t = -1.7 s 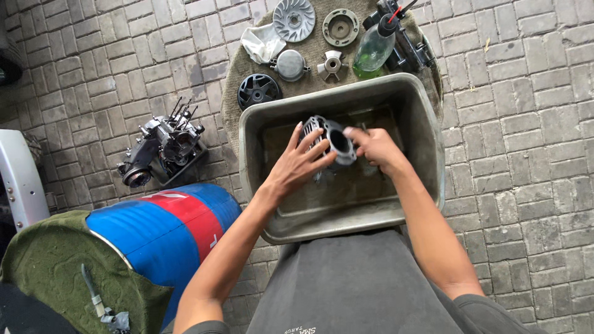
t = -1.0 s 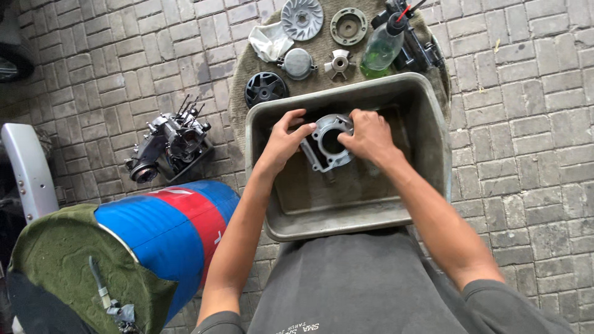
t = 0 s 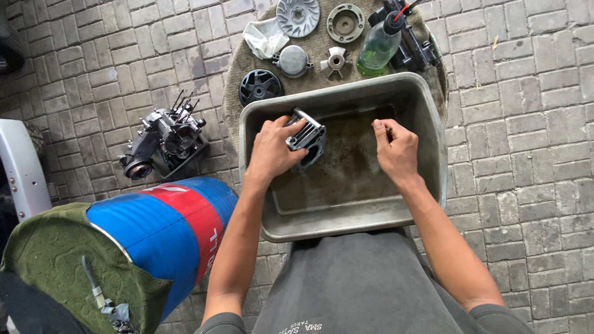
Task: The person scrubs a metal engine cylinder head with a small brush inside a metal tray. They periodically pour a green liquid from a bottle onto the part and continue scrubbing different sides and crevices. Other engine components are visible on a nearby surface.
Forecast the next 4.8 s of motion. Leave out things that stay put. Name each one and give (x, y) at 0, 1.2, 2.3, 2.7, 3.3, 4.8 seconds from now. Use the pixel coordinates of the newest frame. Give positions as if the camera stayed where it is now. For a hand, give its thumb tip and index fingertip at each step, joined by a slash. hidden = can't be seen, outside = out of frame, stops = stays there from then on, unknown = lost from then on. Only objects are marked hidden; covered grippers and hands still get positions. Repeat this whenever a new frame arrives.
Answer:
small cleaning brush: (388, 134) (350, 161) (309, 179) (322, 166) (323, 166) (330, 158)
right hand: (378, 122)/(373, 127) (355, 174)/(347, 163) (301, 179)/(299, 176) (316, 163)/(315, 160) (316, 160)/(314, 169) (325, 148)/(322, 160)

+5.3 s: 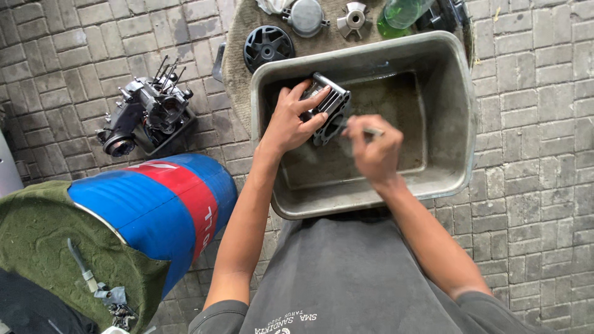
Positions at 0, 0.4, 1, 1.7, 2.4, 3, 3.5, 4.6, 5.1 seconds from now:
small cleaning brush: (360, 129) (353, 130) (355, 134) (371, 125) (356, 134) (349, 142) (353, 136) (362, 129) (369, 127)
right hand: (351, 117)/(351, 135) (347, 122)/(344, 134) (348, 128)/(348, 138) (366, 116)/(366, 130) (349, 123)/(350, 146) (343, 133)/(345, 147) (342, 128)/(344, 140) (362, 114)/(357, 137) (373, 111)/(365, 134)

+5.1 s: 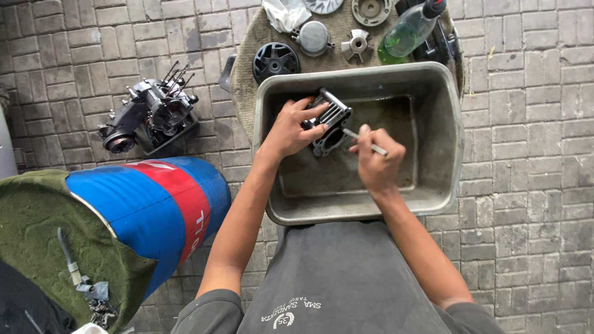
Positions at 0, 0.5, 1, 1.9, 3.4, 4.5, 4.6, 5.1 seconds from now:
small cleaning brush: (362, 141) (363, 141) (419, 116) (392, 139) (347, 151) (360, 136) (368, 132) (352, 150)
right hand: (367, 126)/(359, 148) (365, 127)/(358, 146) (415, 106)/(414, 114) (390, 140)/(376, 140) (344, 148)/(335, 153) (353, 133)/(339, 136) (362, 130)/(350, 130) (347, 149)/(339, 147)

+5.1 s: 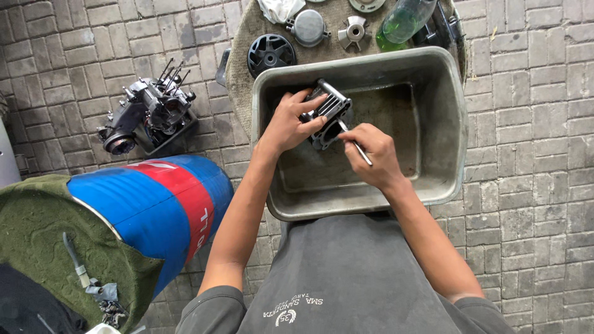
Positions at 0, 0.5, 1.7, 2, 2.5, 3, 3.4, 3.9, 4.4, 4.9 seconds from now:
small cleaning brush: (354, 142) (347, 147) (356, 137) (348, 141) (350, 142) (347, 143) (336, 161) (348, 145) (352, 148) (366, 128)
right hand: (348, 141)/(340, 139) (335, 143)/(327, 151) (350, 138)/(342, 144) (345, 141)/(337, 149) (344, 141)/(338, 148) (341, 141)/(336, 147) (328, 157)/(328, 165) (342, 144)/(333, 151) (345, 143)/(336, 150) (359, 130)/(352, 136)

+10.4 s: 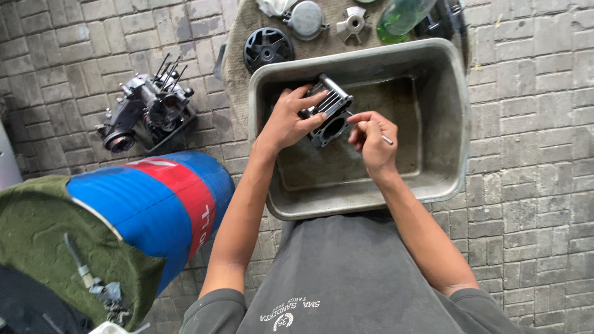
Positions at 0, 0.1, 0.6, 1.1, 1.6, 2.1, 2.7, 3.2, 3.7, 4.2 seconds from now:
small cleaning brush: (368, 128) (375, 121) (362, 134) (360, 135) (357, 137) (363, 129) (365, 126) (369, 123) (371, 137) (376, 142)
left hand: (325, 118)/(327, 91) (324, 119)/(327, 91) (325, 117)/(328, 90) (324, 117)/(327, 90) (326, 117)/(329, 90) (325, 119)/(328, 91) (325, 118)/(327, 90) (325, 121)/(326, 93) (333, 143)/(333, 107) (335, 148)/(334, 108)
right hand: (361, 124)/(349, 121) (373, 117)/(360, 112) (357, 127)/(344, 128) (357, 128)/(345, 131) (354, 130)/(343, 133) (359, 120)/(346, 123) (360, 118)/(348, 121) (363, 117)/(351, 115) (362, 130)/(352, 130) (366, 134)/(357, 133)

